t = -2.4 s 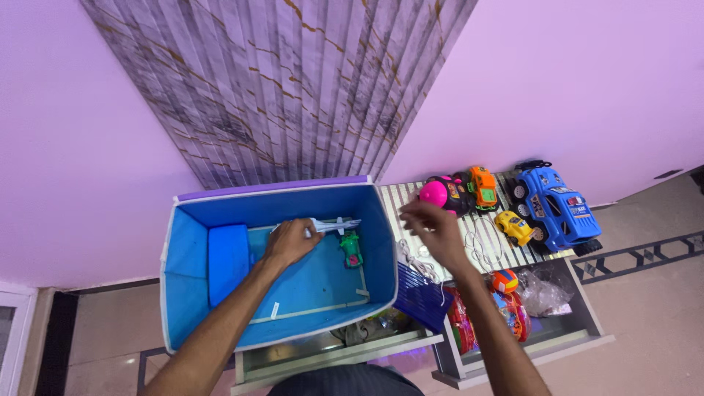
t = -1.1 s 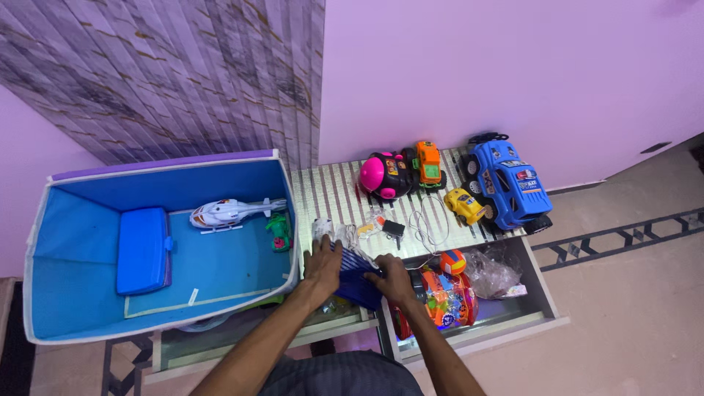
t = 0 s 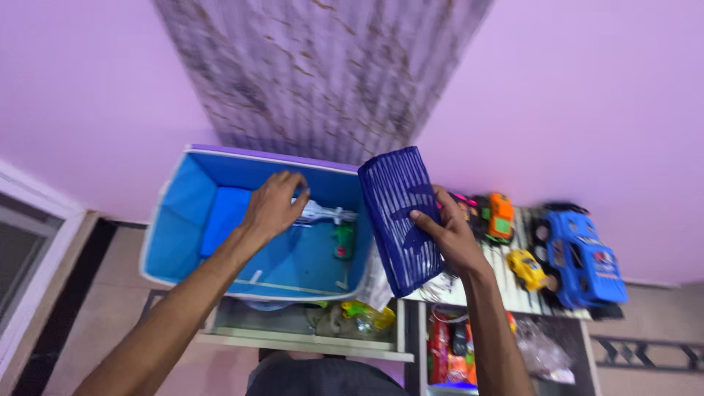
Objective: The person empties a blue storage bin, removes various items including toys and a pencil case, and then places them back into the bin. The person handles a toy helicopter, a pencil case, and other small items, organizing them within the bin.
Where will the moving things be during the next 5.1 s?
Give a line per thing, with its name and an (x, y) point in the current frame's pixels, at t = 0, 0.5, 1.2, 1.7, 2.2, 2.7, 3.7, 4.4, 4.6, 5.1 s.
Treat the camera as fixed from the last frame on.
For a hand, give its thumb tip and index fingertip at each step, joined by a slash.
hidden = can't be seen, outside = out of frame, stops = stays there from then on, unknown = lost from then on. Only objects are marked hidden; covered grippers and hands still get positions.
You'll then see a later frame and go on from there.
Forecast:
dark blue ribbed pencil case: (401, 220) (289, 231) (227, 237) (230, 236) (224, 228) stops
bunch of white sealed packets: (375, 286) (375, 286) (375, 286) (375, 286) (375, 286) (383, 262) (420, 134) (295, 166) (281, 168) (281, 188)
left hand: (309, 195)/(303, 183) (254, 243)/(227, 197) (218, 239)/(229, 204) (223, 237)/(234, 204) (306, 210)/(306, 199) (341, 215)/(341, 210) (319, 184)/(337, 218) (313, 190)/(307, 175) (297, 186)/(297, 173) (288, 189)/(294, 185)
right hand: (412, 215)/(412, 194) (295, 223)/(308, 197) (234, 236)/(256, 228) (260, 241)/(273, 242) (403, 231)/(407, 232) (372, 277)/(399, 264) (420, 143)/(423, 130) (311, 185)/(311, 169) (297, 192)/(296, 178) (299, 192)/(303, 171)

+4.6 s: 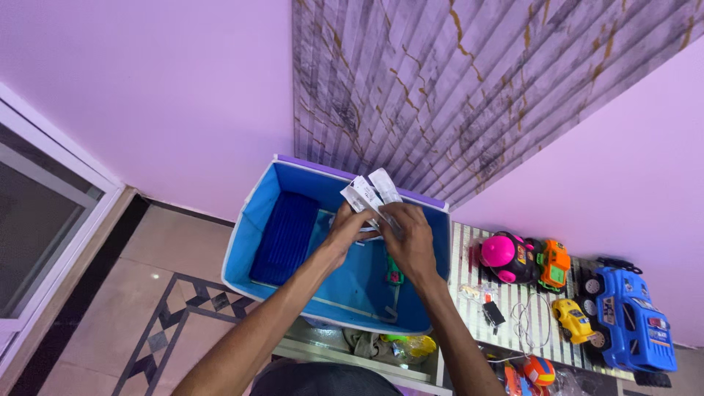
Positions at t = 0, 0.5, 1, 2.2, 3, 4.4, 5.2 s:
bunch of white sealed packets: (372, 198) (367, 218) (358, 253) (345, 297) (355, 299) stops
clear bag with orange and yellow pieces: (476, 294) (476, 294) (476, 294) (476, 294) (476, 294) (478, 309) (506, 291)
small black rectangular device: (494, 314) (494, 314) (494, 314) (494, 314) hidden (506, 327) (502, 327)
left hand: (374, 214)/(371, 199) (366, 216)/(369, 211) (336, 223)/(334, 221) (323, 290)/(324, 280) (403, 262)/(405, 256) (471, 311)/(468, 311) (495, 300)/(503, 275)
right hand: (382, 224)/(383, 210) (383, 223)/(387, 202) (367, 254)/(362, 240) (398, 272)/(394, 265) (491, 298)/(494, 294) (509, 337)/(506, 337) (538, 284)/(521, 276)

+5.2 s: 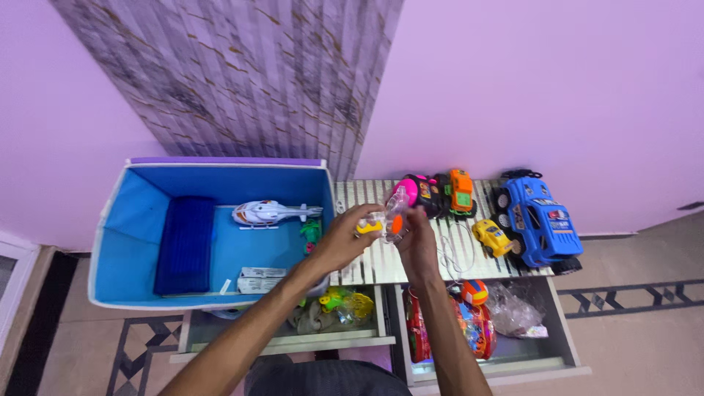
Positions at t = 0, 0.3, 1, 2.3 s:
clear bag with orange and yellow pieces: (384, 223) (305, 226) (269, 258) (281, 257)
left hand: (379, 235)/(381, 210) (298, 238)/(301, 223) (267, 249)/(273, 244) (316, 217)/(318, 215)
right hand: (419, 209)/(405, 207) (349, 216)/(344, 207) (344, 219)/(337, 219) (404, 270)/(417, 274)

